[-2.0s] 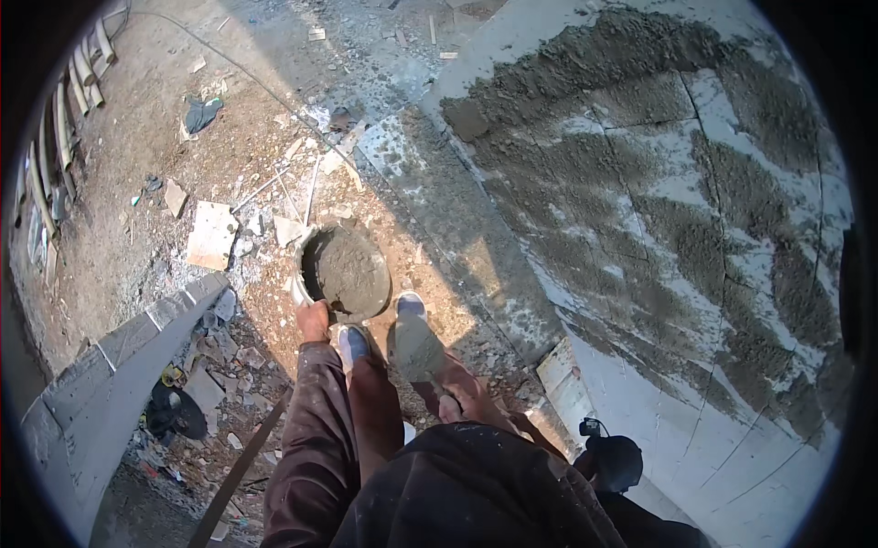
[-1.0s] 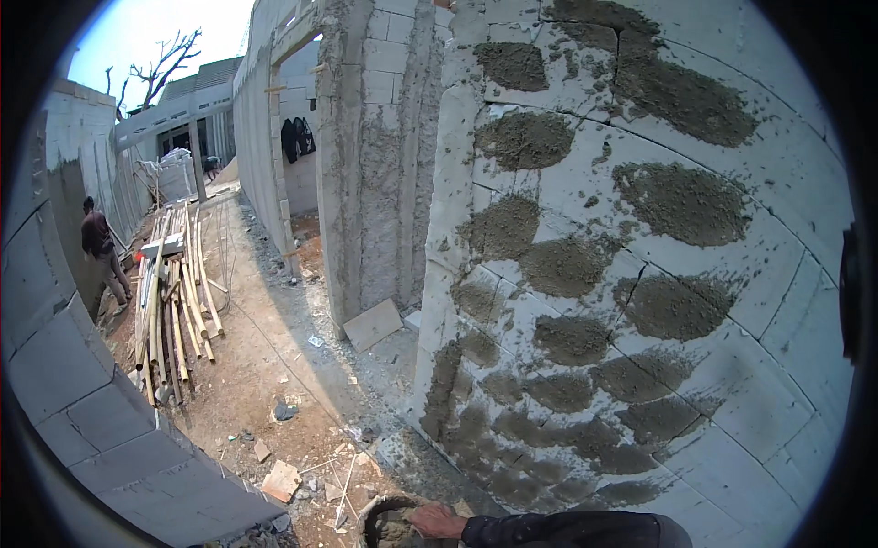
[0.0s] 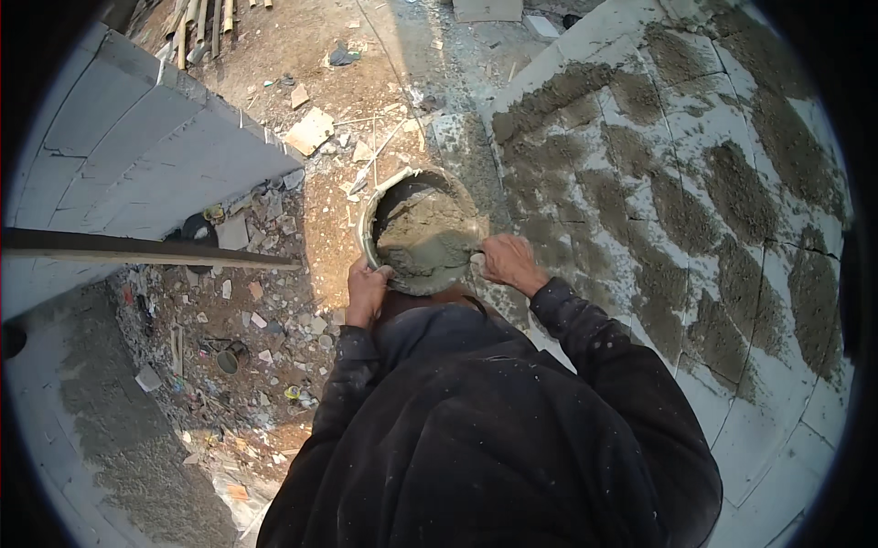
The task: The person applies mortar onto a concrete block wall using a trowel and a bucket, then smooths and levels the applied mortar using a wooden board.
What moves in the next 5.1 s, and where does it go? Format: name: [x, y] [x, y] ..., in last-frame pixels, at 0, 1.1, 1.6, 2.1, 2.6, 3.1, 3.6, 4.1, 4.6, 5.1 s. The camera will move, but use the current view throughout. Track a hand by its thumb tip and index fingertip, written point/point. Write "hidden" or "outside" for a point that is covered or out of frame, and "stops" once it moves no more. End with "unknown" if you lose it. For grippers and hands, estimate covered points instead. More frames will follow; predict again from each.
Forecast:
mortar bucket: [423, 233] [431, 237] [439, 235] [405, 227] [394, 224] [430, 227] [407, 238] [403, 228] [415, 229] [408, 234]
masonry trowel: [447, 251] [439, 250] [446, 261] [438, 192] [665, 59] [429, 265] [428, 214] [673, 55] [426, 236] [427, 215]
left hand: [391, 271]/[390, 252] [400, 278]/[397, 257] [411, 273]/[407, 259] [384, 258]/[383, 245] [362, 254]/[364, 238] [386, 272]/[383, 257] [376, 273]/[373, 264] [385, 261]/[382, 253] [392, 270]/[389, 255] [387, 267]/[385, 257]
right hand: [479, 259]/[488, 254] [465, 270]/[471, 260] [484, 267]/[492, 259] [464, 232]/[474, 212] [660, 89]/[671, 98] [431, 268]/[434, 250] [454, 250]/[465, 229] [694, 107]/[704, 114] [458, 241]/[463, 238] [473, 256]/[478, 230]

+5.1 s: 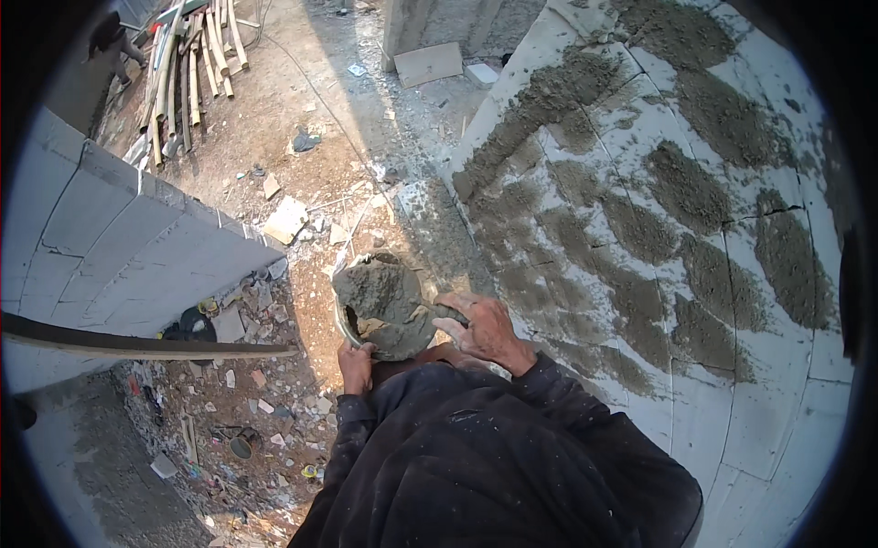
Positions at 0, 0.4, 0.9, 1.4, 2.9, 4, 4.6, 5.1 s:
mortar bucket: [387, 310] [387, 300] [399, 299] [386, 308] [376, 312] [391, 311] [369, 312] [350, 332]
masonry trowel: [391, 295] [516, 110] [442, 276] [370, 285] [380, 245] [423, 288] [354, 289] [506, 131]
left hand: [373, 343]/[369, 334] [371, 337]/[366, 329] [385, 340]/[379, 330] [373, 341]/[369, 332] [366, 352]/[360, 344] [378, 353]/[370, 339] [360, 351]/[354, 341] [342, 379]/[334, 370]
right hand: [438, 324]/[439, 299] [565, 139]/[546, 153] [463, 296]/[466, 279] [416, 314]/[418, 288] [437, 244]/[425, 247] [451, 310]/[456, 305] [395, 317]/[397, 299] [504, 156]/[513, 156]

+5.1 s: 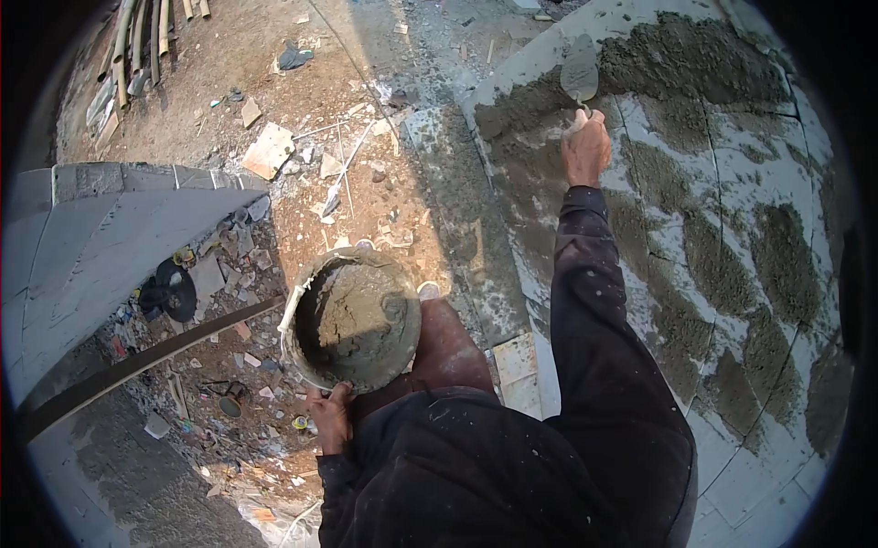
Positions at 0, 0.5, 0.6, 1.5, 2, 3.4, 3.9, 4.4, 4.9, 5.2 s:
mortar bucket: [351, 321] [399, 296] [391, 298] [370, 297] [413, 295] [422, 309] [447, 302] [422, 312] [420, 298] [411, 304]
masonry trowel: [580, 79] [402, 312] [408, 314] [661, 107] [420, 320] [437, 330] [441, 330] [494, 282] [457, 303] [398, 406]
left hand: [343, 382]/[333, 369] [386, 350]/[378, 337] [379, 352]/[370, 339] [361, 355]/[351, 337] [395, 339]/[387, 327] [402, 359]/[392, 332] [423, 353]/[411, 321] [410, 359]/[396, 335] [403, 347]/[394, 334] [389, 347]/[381, 336]
right hand: [573, 112]/[583, 114] [438, 317]/[448, 306] [443, 328]/[448, 314] [668, 189]/[683, 176] [453, 322]/[455, 313] [470, 339]/[488, 332] [467, 340]/[473, 330] [528, 308]/[532, 297] [506, 336]/[506, 313] [495, 426]/[498, 372]

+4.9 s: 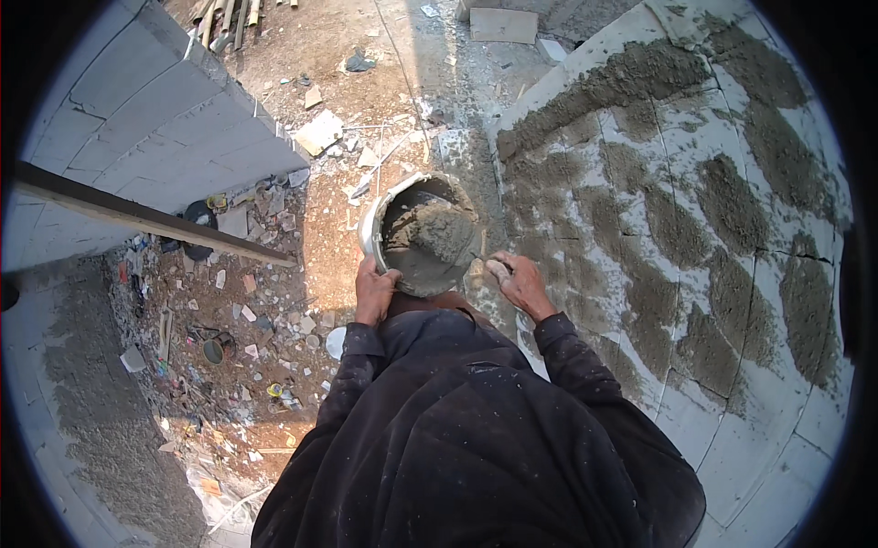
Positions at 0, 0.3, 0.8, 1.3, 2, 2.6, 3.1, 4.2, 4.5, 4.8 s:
mortar bucket: [421, 234] [413, 242] [411, 242] [410, 242] [420, 249] [420, 237] [423, 247] stops
masonry trowel: [450, 236] [401, 194] [762, 63] [413, 261] [432, 249] [421, 262] [447, 248] [430, 257] [473, 242] [416, 262]
left hand: [398, 273]/[394, 262] [386, 273]/[382, 263] [386, 281]/[382, 267] [388, 285]/[384, 267] [402, 291]/[394, 271] [399, 279]/[394, 265] [404, 286]/[398, 274] [406, 293]/[396, 272] stops
right hand: [485, 268]/[488, 256] [464, 238]/[470, 204] [766, 112]/[776, 119] [441, 279]/[447, 273] [454, 260]/[464, 255] [451, 279]/[454, 268] [482, 261]/[487, 259] [456, 266]/[471, 263] [502, 262]/[513, 258] [445, 277]/[447, 264]

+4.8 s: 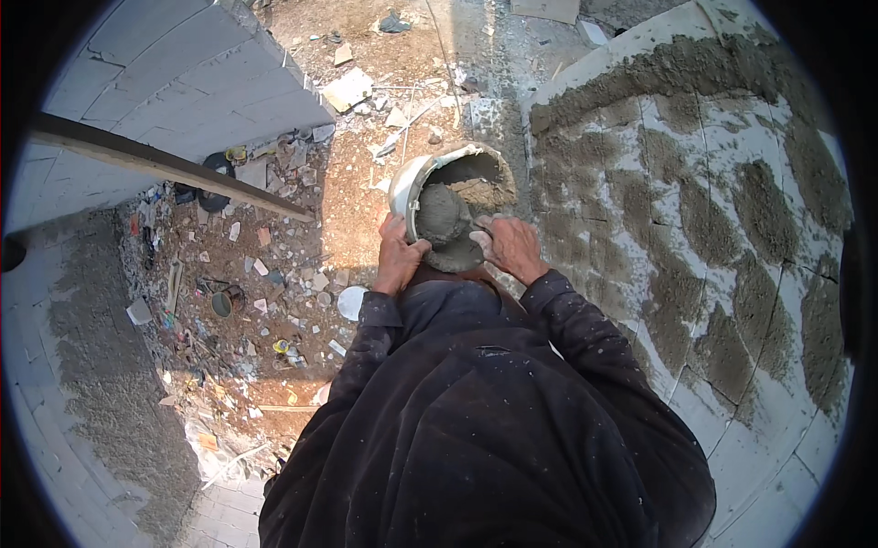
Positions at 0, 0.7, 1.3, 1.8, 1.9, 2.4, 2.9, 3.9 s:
mortar bucket: [451, 205] [451, 204] [435, 199] [456, 194] [456, 197] [452, 206] [453, 206] [454, 184]
masonry trowel: [449, 218] [445, 222] [441, 134] hidden hidden [448, 218] [492, 226] outside
left hand: [427, 251]/[421, 230] [427, 244]/[419, 226] [410, 232]/[408, 217] [425, 228]/[424, 213] [423, 231]/[417, 223] [424, 246]/[420, 222] [423, 247]/[415, 221] [421, 221]/[419, 202]
right hand: [478, 238]/[481, 225] [473, 240]/[480, 230] [492, 205]/[507, 168] unknown

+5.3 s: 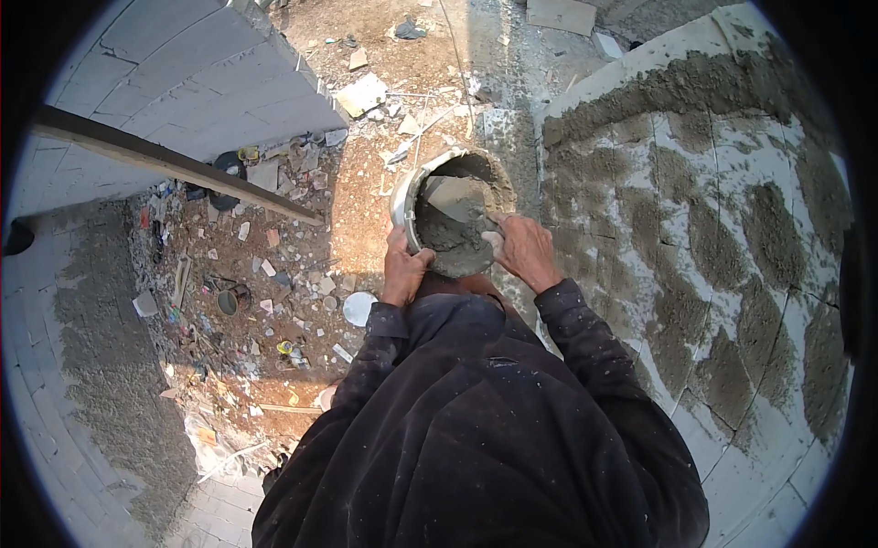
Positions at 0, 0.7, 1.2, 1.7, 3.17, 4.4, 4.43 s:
mortar bucket: [453, 212] [453, 214] [458, 198] [442, 200] [444, 194] [458, 212] [455, 215]
masonry trowel: [462, 204] [467, 227] [484, 40] hidden hidden [473, 232] [478, 236]
left hand: [433, 254]/[425, 232] [431, 257]/[428, 234] [424, 235]/[421, 216] [414, 240]/[413, 223] [414, 231]/[409, 206] [431, 252]/[426, 229] [430, 251]/[424, 227]
right hand: [498, 246]/[498, 231] [496, 258]/[501, 242] [671, 236]/[670, 128] unknown

